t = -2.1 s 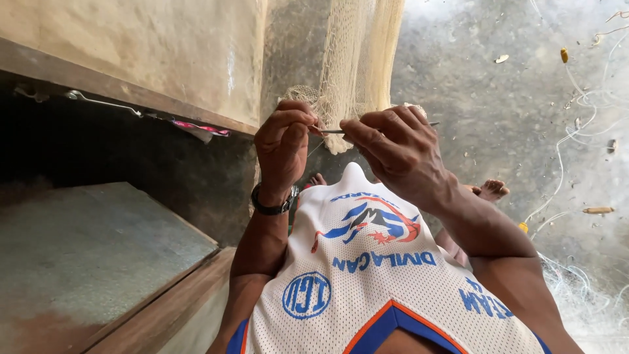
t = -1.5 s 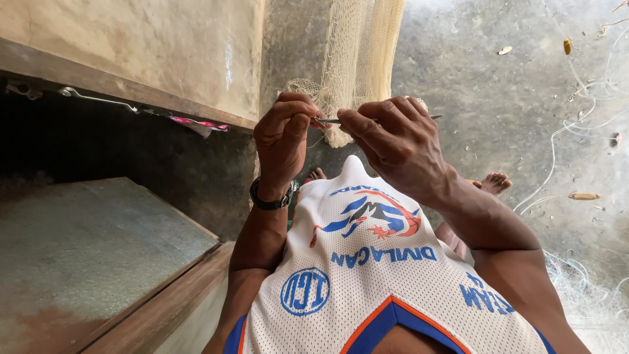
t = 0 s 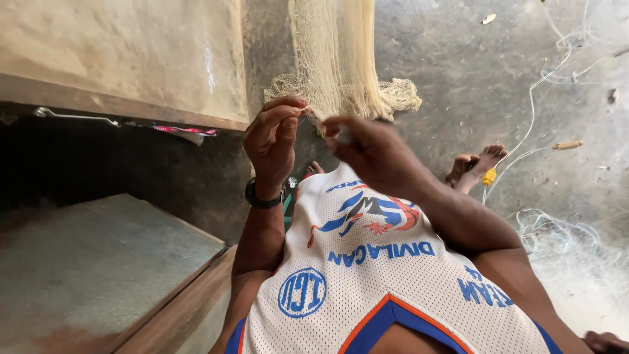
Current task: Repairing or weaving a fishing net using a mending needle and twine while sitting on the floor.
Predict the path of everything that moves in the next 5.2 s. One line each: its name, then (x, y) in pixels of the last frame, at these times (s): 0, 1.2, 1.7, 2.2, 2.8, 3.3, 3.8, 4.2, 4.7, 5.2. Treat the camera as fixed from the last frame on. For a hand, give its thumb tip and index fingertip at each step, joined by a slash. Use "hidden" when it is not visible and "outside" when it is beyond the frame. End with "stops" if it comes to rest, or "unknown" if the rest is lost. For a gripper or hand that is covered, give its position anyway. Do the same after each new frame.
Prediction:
grey mending needle: (349, 126) (377, 98) (319, 197) (271, 235) (260, 240) (267, 254) (272, 250) (367, 99) (296, 102) (303, 93)
beige fishing net: (334, 57) (345, 53) (338, 67) (331, 68) (324, 66) (319, 66) (316, 65) (305, 68) (322, 59) (335, 54)
thin mending twine: hidden (329, 109) (289, 150) (253, 173) (255, 167) (246, 182) (246, 185) (287, 158) (298, 161) (306, 158)
left hand: (292, 117)/(301, 112) (313, 130)/(298, 118) (313, 126)/(298, 115) (283, 120)/(267, 112) (290, 117)/(282, 118) (265, 130)/(254, 132) (260, 125)/(248, 130) (240, 134)/(227, 136) (267, 131)/(257, 132) (286, 125)/(280, 126)
right hand: (339, 145)/(331, 122) (341, 114)/(318, 97) (300, 203)/(281, 191) (269, 235)/(239, 214) (251, 247)/(239, 233) (256, 262)/(234, 249) (274, 257)/(236, 240) (368, 122)/(345, 102) (287, 107)/(291, 95) (302, 96)/(298, 84)

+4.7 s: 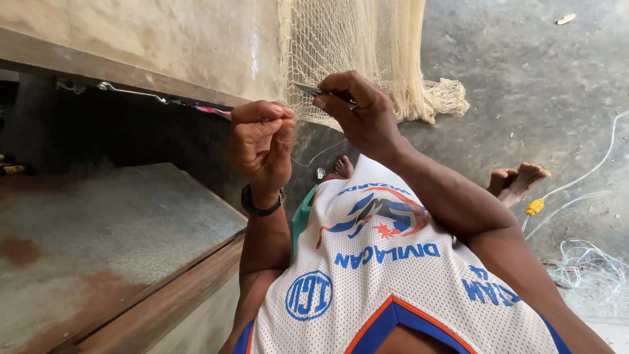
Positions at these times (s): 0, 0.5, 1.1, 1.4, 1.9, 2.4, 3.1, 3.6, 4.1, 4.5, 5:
grey mending needle: (326, 95) (332, 88) (456, 70) (535, 60) (359, 163) (335, 150) (319, 104) (337, 167) (317, 148) (296, 167) (288, 175)
beige fishing net: (354, 55) (368, 51) (369, 64) (368, 64) (356, 68) (344, 70) (336, 59) (342, 66) (350, 66) (347, 67) (355, 59)
thin mending twine: (319, 154) (326, 152) hidden hidden hidden hidden hidden hidden hidden (292, 125) (290, 132)
left hand: (292, 122)/(282, 122) (311, 118)/(304, 119) (340, 95)/(336, 95) (335, 86)/(334, 86) (322, 94)/(310, 86) (288, 100)/(291, 97) (293, 102)/(298, 101) (301, 101)/(306, 98) (299, 97)/(302, 92) (308, 109)/(302, 101) (312, 109)/(309, 102)
right hand: (317, 100)/(322, 87) (330, 90)/(328, 78) (471, 66)/(467, 57) (532, 63)/(520, 61) (356, 172)/(340, 154) (337, 159)/(315, 139) (325, 107)/(312, 95) (345, 203)/(348, 213) (312, 161)/(301, 138) (290, 177)/(273, 149) (291, 182)/(276, 162)

